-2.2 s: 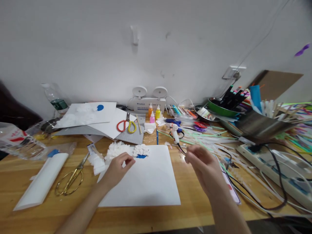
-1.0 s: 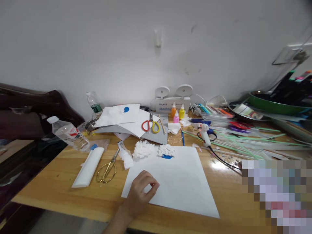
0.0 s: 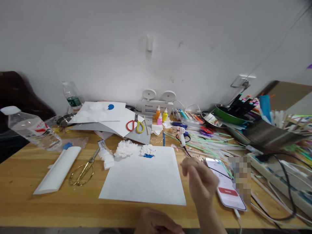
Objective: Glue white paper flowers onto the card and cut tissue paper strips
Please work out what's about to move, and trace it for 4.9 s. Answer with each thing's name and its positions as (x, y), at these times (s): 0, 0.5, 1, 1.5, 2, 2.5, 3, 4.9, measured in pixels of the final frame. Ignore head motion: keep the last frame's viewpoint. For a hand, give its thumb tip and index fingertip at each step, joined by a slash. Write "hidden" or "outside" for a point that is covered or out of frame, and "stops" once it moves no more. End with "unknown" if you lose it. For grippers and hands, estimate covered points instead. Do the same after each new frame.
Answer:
folded white tissue stack: (58, 170) (58, 170) (58, 170) (58, 170) (58, 170) (63, 164) (89, 163) hidden
left hand: (175, 228)/(178, 228) (145, 195)/(152, 189) (144, 194)/(151, 190) (138, 193)/(145, 188) (111, 166)/(112, 161) (74, 163)/(62, 155) (88, 157)/(100, 149) unknown
right hand: (188, 165)/(181, 166) (163, 140)/(159, 140) (167, 139)/(166, 141) (166, 145)/(166, 144) (173, 144)/(170, 142) (173, 145)/(171, 143) (168, 148)/(165, 146) (192, 180)/(187, 178)

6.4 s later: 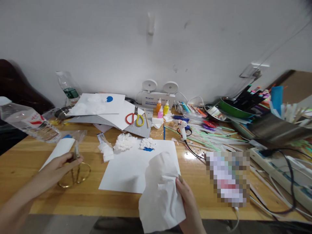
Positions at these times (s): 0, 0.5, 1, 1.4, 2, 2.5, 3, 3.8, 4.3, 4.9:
gold scissors: (76, 167) (135, 206) (140, 172) (149, 174) (189, 173) (164, 188) (182, 141) (182, 121) (161, 137) (158, 139)
single white tissue sheet: (161, 193) (158, 207) (154, 157) (154, 157) (129, 199) (126, 216) (152, 168) (152, 126) (144, 114) (145, 117)
left hand: (84, 159)/(82, 164) (143, 204)/(146, 205) (145, 165)/(147, 164) (152, 169)/(154, 163) (129, 185)/(136, 185) (132, 205)/(147, 201) (139, 223)/(153, 171) (144, 127)/(149, 122) (140, 115)/(145, 108) (142, 118)/(151, 114)
right hand: (175, 179)/(169, 175) (167, 181)/(166, 186) (145, 192)/(148, 176) (148, 178)/(148, 171) (179, 181)/(180, 170) (150, 189)/(154, 183) (169, 140)/(172, 138) (178, 120)/(171, 121) (155, 144)/(151, 140) (153, 145)/(150, 144)

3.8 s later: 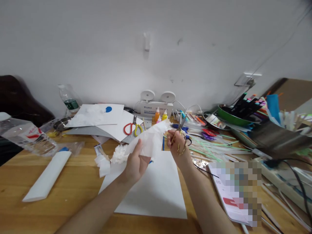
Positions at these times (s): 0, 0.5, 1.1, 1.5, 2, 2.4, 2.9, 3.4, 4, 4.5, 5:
gold scissors: (179, 135) (158, 156) (157, 158) (157, 158) (157, 157) (157, 157) (157, 157) (158, 156) (158, 156) (162, 155) (163, 154)
single white tissue sheet: (149, 140) (141, 127) (142, 130) (143, 132) (144, 132) (144, 132) (144, 132) (144, 132) (144, 133) (149, 138) (150, 138)
left hand: (141, 140)/(147, 134) (137, 128)/(143, 120) (140, 130)/(149, 125) (142, 132)/(148, 127) (143, 132)/(148, 127) (144, 132)/(147, 126) (142, 131)/(146, 126) (143, 132)/(146, 125) (143, 133)/(148, 126) (148, 138)/(161, 138) (149, 139)/(161, 141)
right hand: (175, 132)/(169, 133) (153, 159)/(149, 153) (150, 158)/(148, 157) (152, 157)/(149, 158) (155, 157)/(150, 158) (156, 158)/(151, 159) (154, 157)/(151, 160) (154, 155)/(152, 162) (156, 155)/(152, 161) (160, 154)/(155, 164) (161, 153)/(157, 164)

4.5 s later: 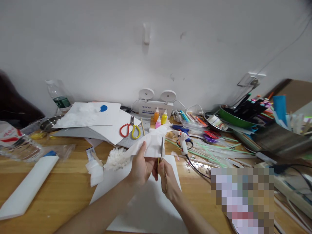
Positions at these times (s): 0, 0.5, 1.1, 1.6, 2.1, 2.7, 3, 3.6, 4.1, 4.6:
gold scissors: (162, 162) (164, 162) (163, 162) (163, 161) (166, 162) (169, 159) (169, 159) (168, 158) (172, 157) (173, 156)
single white tissue sheet: (148, 143) (149, 144) (149, 143) (148, 144) (151, 149) (153, 152) (153, 151) (153, 151) (156, 153) (156, 152)
left hand: (147, 142)/(161, 142) (148, 144)/(162, 146) (147, 146)/(168, 158) (147, 145)/(165, 161) (151, 150)/(160, 154) (154, 153)/(159, 157) (154, 153)/(159, 153) (152, 152)/(156, 149) (154, 154)/(160, 151) (153, 154)/(157, 149)
right hand: (161, 162)/(155, 173) (162, 162)/(156, 173) (159, 162)/(157, 172) (159, 161)/(157, 172) (163, 159)/(159, 172) (166, 157)/(162, 171) (165, 156)/(163, 171) (162, 156)/(162, 169) (169, 154)/(165, 167) (170, 153)/(167, 167)

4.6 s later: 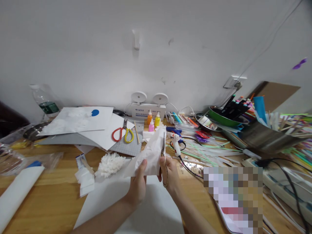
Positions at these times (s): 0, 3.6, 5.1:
gold scissors: (164, 159) (150, 170) (150, 168)
single white tissue sheet: (149, 156) hidden (136, 144)
right hand: (161, 156)/(160, 171) (146, 167)/(146, 182) (144, 167)/(145, 178)

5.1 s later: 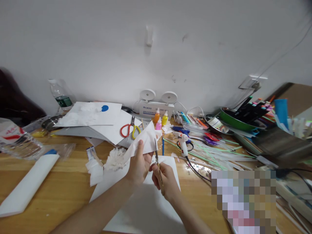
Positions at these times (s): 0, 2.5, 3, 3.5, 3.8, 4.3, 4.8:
gold scissors: (157, 165) (164, 162) (165, 161) (166, 160) (171, 163) (169, 161) (170, 158)
single white tissue sheet: (144, 140) hidden (152, 151) (151, 145) (151, 140) (149, 138) (151, 141)
right hand: (152, 163)/(152, 174) (159, 158)/(160, 176) (163, 158)/(161, 176) (161, 156)/(158, 170) (169, 156)/(164, 173) (166, 156)/(163, 173) (170, 156)/(168, 174)

